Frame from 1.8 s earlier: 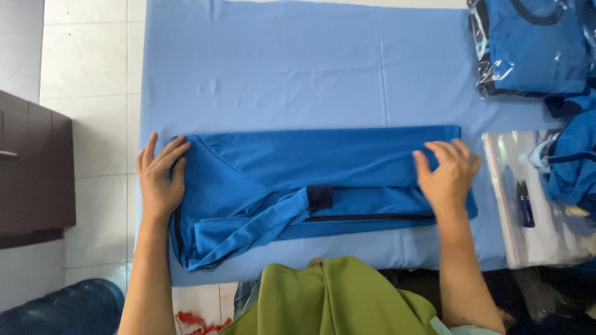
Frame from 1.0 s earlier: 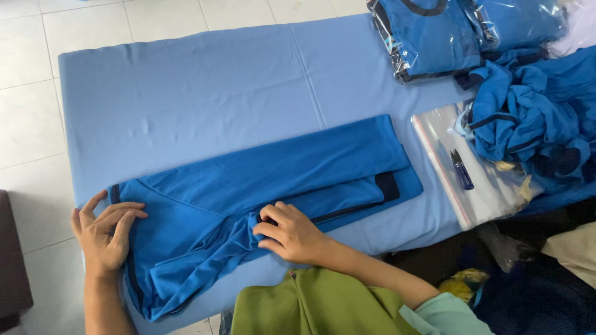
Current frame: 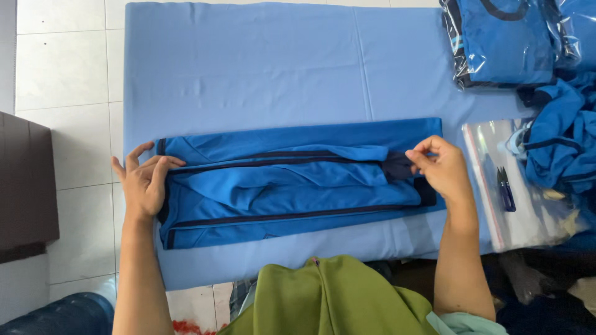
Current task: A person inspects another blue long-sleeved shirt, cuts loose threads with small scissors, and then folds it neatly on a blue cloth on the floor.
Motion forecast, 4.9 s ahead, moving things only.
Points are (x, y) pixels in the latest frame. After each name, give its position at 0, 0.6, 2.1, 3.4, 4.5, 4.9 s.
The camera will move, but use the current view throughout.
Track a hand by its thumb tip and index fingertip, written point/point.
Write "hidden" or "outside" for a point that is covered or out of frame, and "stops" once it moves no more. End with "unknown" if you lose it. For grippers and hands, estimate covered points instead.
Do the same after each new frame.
blue long-sleeved shirt with navy trim: (298, 183) (299, 183) (294, 182) (303, 186) (289, 181) (307, 170)
left hand: (166, 162)/(183, 178) (189, 171)/(184, 179) (188, 170)/(182, 177) (233, 167)/(220, 145) (370, 171)/(370, 141) (369, 165)/(362, 138)
right hand: (409, 158)/(416, 159) (393, 173)/(408, 174) (396, 144)/(402, 152) (412, 151)/(435, 130) (424, 136)/(438, 135) (438, 123)/(446, 127)

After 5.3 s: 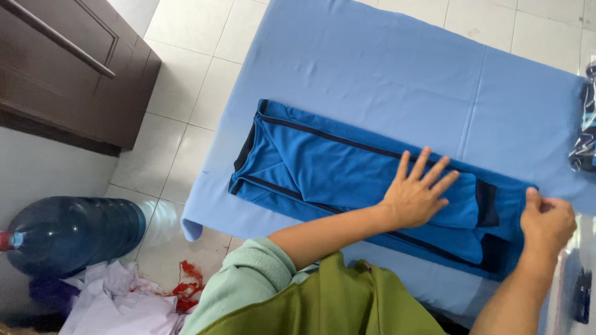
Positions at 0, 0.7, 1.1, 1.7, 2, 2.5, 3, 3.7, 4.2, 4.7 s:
blue long-sleeved shirt with navy trim: (372, 181) (351, 185) (353, 185) (354, 183) (357, 181) (350, 178) (353, 180) (352, 180) (355, 180) (350, 179)
left hand: (451, 211)/(461, 180) (470, 255)/(484, 216) (459, 238)/(471, 202) (465, 216)/(483, 192) (456, 205)/(469, 178) (470, 178)/(470, 172) (464, 170)/(476, 170) (462, 171)/(474, 178) (490, 201)/(505, 189) (476, 196)/(495, 187)
right hand: (538, 196)/(544, 210) (488, 222)/(506, 208) (471, 227)/(493, 205) (438, 259)/(454, 223) (482, 214)/(499, 187) (443, 250)/(493, 231) (489, 274)/(487, 264) (475, 273)/(461, 269) (452, 270)/(447, 260) (451, 256)/(466, 233)

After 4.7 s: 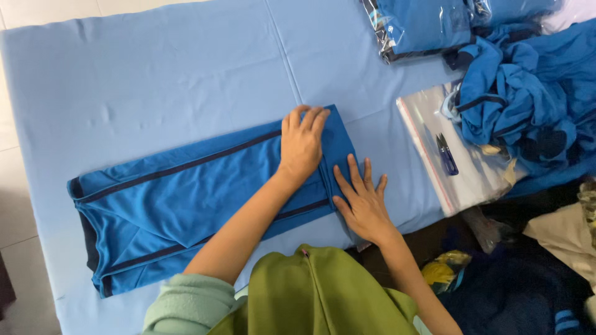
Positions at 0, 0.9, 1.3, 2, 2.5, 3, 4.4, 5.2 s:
blue long-sleeved shirt with navy trim: (212, 197) (205, 200) (151, 220) (150, 218) (150, 213) (150, 224) (202, 192) (210, 193)
left hand: (324, 137)/(331, 121) (299, 162)/(286, 140) (94, 238)/(89, 189) (77, 250)/(57, 229) (89, 203)/(59, 192) (101, 208)/(86, 193) (152, 230)/(141, 236) (144, 236)/(138, 242)
right hand: (337, 200)/(336, 173) (312, 236)/(328, 203) (313, 209)/(322, 182) (193, 235)/(188, 231) (150, 259)/(167, 259) (192, 190)/(207, 159) (234, 259)/(226, 257) (162, 126)/(175, 124)

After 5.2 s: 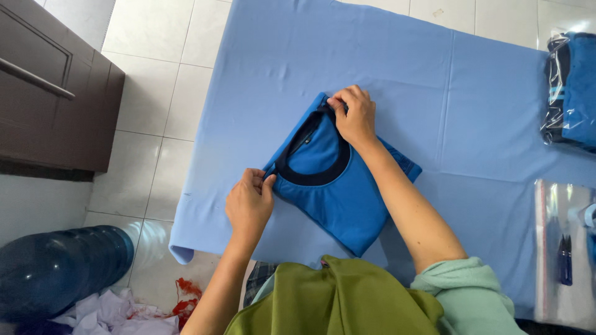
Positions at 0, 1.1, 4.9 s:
blue long-sleeved shirt with navy trim: (337, 177) (361, 173) hidden
left hand: (274, 182)/(264, 185) (316, 178)/(316, 165) (358, 237)/(360, 198)
right hand: (328, 104)/(337, 107) (396, 138)/(400, 125) outside

